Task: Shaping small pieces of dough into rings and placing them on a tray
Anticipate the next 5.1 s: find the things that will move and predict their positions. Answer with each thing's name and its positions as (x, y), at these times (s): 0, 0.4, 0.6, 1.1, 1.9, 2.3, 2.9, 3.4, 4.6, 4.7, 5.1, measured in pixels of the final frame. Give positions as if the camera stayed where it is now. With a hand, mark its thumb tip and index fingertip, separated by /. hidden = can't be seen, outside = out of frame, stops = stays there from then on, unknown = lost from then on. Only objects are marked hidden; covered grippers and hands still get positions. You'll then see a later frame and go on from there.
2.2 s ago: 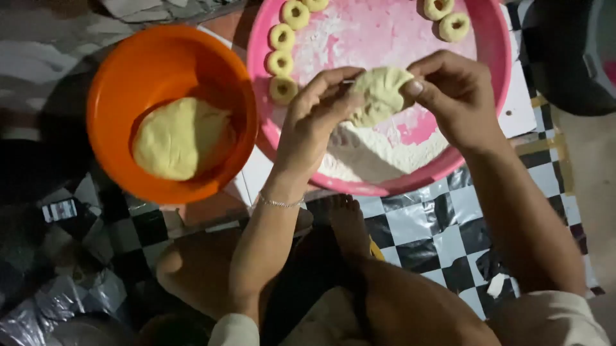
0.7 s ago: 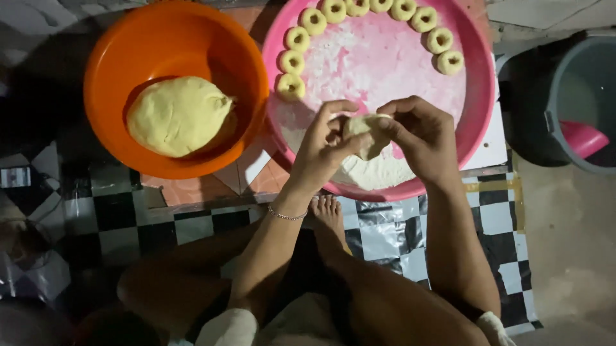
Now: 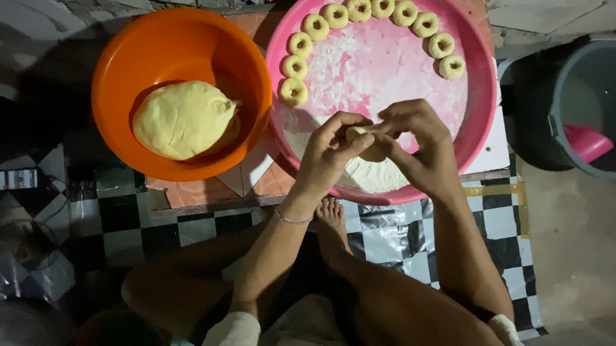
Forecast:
small piece of pale yellow dough: (367, 140) (382, 137) (379, 141) (382, 135) (384, 137) (382, 135) (375, 138) (380, 135) (383, 146) stops
left hand: (372, 138)/(370, 125) (381, 136)/(380, 128) (375, 136)/(380, 128) (379, 143)/(369, 140) (383, 135)/(376, 127) (384, 137)/(379, 118) (367, 137)/(365, 128) (374, 138)/(364, 133) (376, 143)/(372, 139) (373, 145)/(370, 141) (373, 141)/(373, 136)
right hand: (376, 135)/(377, 128) (387, 130)/(392, 124) (380, 148)/(382, 134) (379, 135)/(388, 121) (389, 133)/(391, 124) (383, 132)/(395, 108) (379, 142)/(380, 134) (381, 134)/(384, 129) (380, 146)/(384, 123) (376, 146)/(384, 123) (377, 144)/(380, 134)

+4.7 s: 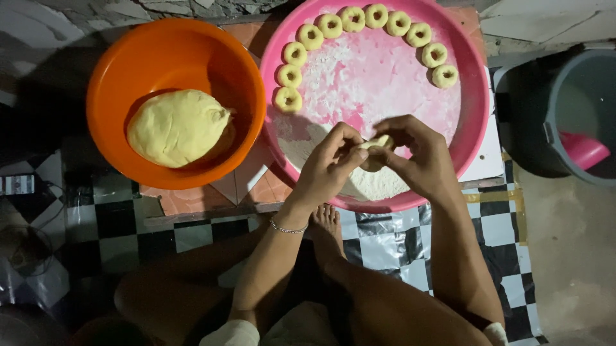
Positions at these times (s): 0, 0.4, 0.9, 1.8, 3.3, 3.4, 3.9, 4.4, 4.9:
small piece of pale yellow dough: (375, 152) (377, 153) (373, 146) (371, 143) (361, 251) (360, 253) (313, 271) (330, 312) (378, 297)
left hand: (367, 151)/(364, 148) (367, 148)/(367, 143) (365, 144)/(364, 142) (361, 141)/(362, 134) (349, 255)/(350, 242) (343, 267)/(352, 246) (300, 277)/(305, 266) (318, 324)/(322, 318) (368, 305)/(374, 299)
right hand: (370, 153)/(377, 130) (371, 151)/(373, 141) (371, 148)/(380, 122) (363, 149)/(373, 128) (376, 259)/(381, 243) (368, 252)/(375, 228) (329, 272)/(323, 249) (346, 307)/(348, 285) (401, 298)/(405, 273)

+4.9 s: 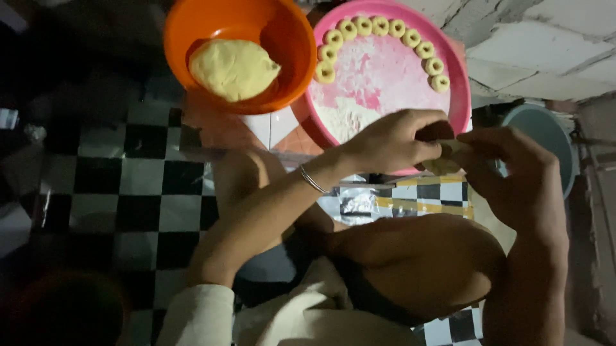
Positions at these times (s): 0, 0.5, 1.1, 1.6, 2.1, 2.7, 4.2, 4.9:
small piece of pale yellow dough: (446, 156) (423, 129) (398, 113) (397, 115) (392, 123) (392, 121) (395, 129) (393, 115)
left hand: (442, 156)/(446, 153) (410, 122)/(427, 118) (398, 105)/(397, 103) (387, 112)/(396, 101) (384, 115)/(387, 112) (387, 122)/(385, 121) (393, 127)/(390, 123) (394, 114)/(394, 111)
right hand: (459, 158)/(466, 136) (435, 122)/(436, 111) (400, 117)/(407, 108) (404, 116)/(407, 100) (399, 122)/(399, 116) (394, 120)/(406, 116) (397, 128)/(402, 122) (398, 110)/(403, 102)

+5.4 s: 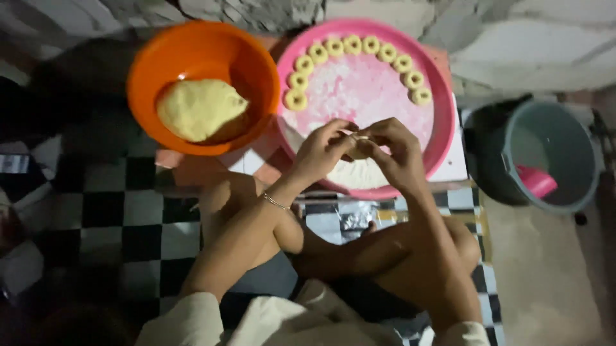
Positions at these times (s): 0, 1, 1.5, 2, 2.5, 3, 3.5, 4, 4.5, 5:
small piece of pale yellow dough: (359, 145) (348, 154) (355, 152) (349, 138) (350, 140) (349, 138) (348, 140) (354, 145) stops
left hand: (358, 138)/(360, 130) (343, 148)/(345, 144) (352, 145)/(354, 145) (349, 132)/(355, 130) (343, 132)/(345, 134) (345, 131)/(345, 131) (343, 137)/(346, 131) (345, 145)/(344, 139) (346, 143)/(347, 139) (347, 149)/(350, 134)
right hand: (362, 141)/(363, 134) (349, 148)/(354, 140) (359, 152)/(362, 139) (356, 135)/(354, 123) (359, 144)/(352, 123) (352, 139)/(349, 123) (352, 141)/(350, 137) (348, 144)/(353, 137) (350, 146)/(357, 134) (354, 148)/(355, 141)

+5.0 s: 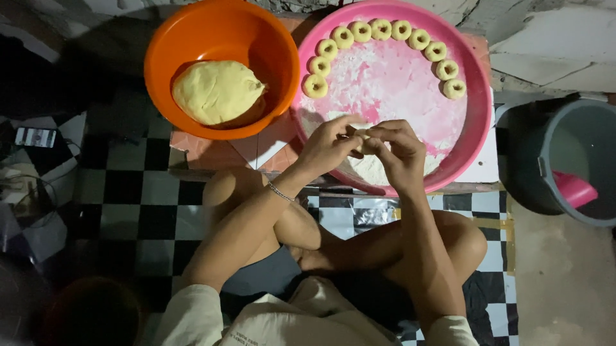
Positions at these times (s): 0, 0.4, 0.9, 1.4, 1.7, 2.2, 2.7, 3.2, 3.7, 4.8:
small piece of pale yellow dough: (366, 141) (373, 139) (370, 142) (369, 144) (366, 143) (366, 145) (367, 144) (366, 146) (371, 145) (370, 128)
left hand: (359, 141)/(364, 125) (363, 140)/(366, 136) (367, 141)/(367, 140) (367, 139)/(372, 138) (361, 140)/(362, 136) (361, 143)/(361, 137) (368, 147)/(367, 136) (361, 139)/(361, 142) (367, 144)/(363, 148) (366, 123)/(362, 111)
right hand: (367, 140)/(369, 132) (368, 140)/(379, 130) (369, 143)/(378, 131) (371, 142)/(378, 134) (371, 144)/(372, 140) (364, 146)/(374, 136) (370, 144)/(376, 138) (373, 145)/(372, 137) (368, 145)/(377, 137) (371, 124)/(376, 117)

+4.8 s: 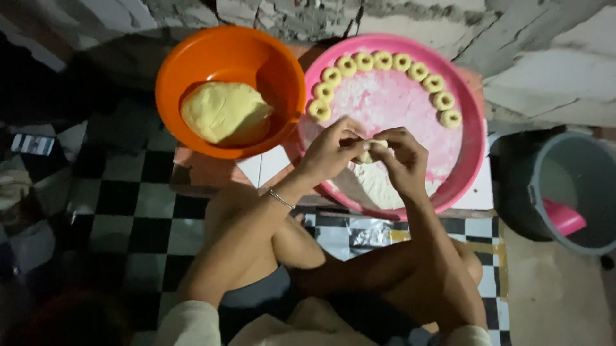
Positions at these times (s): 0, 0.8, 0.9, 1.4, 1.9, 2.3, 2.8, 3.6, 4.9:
left hand: (368, 145)/(364, 134) (359, 153)/(357, 151) (353, 153)/(355, 142) (362, 155)/(360, 153) (361, 153)/(365, 146) (364, 153)/(365, 151) (363, 152)/(364, 148) (361, 154)/(364, 147) (365, 156)/(360, 154)
right hand: (372, 146)/(377, 140) (360, 153)/(369, 147) (365, 153)/(366, 148) (363, 153)/(374, 146) (364, 156)/(370, 148) (371, 154)/(374, 149) (366, 155)/(378, 144) (366, 153)/(375, 139) (367, 155)/(375, 146)

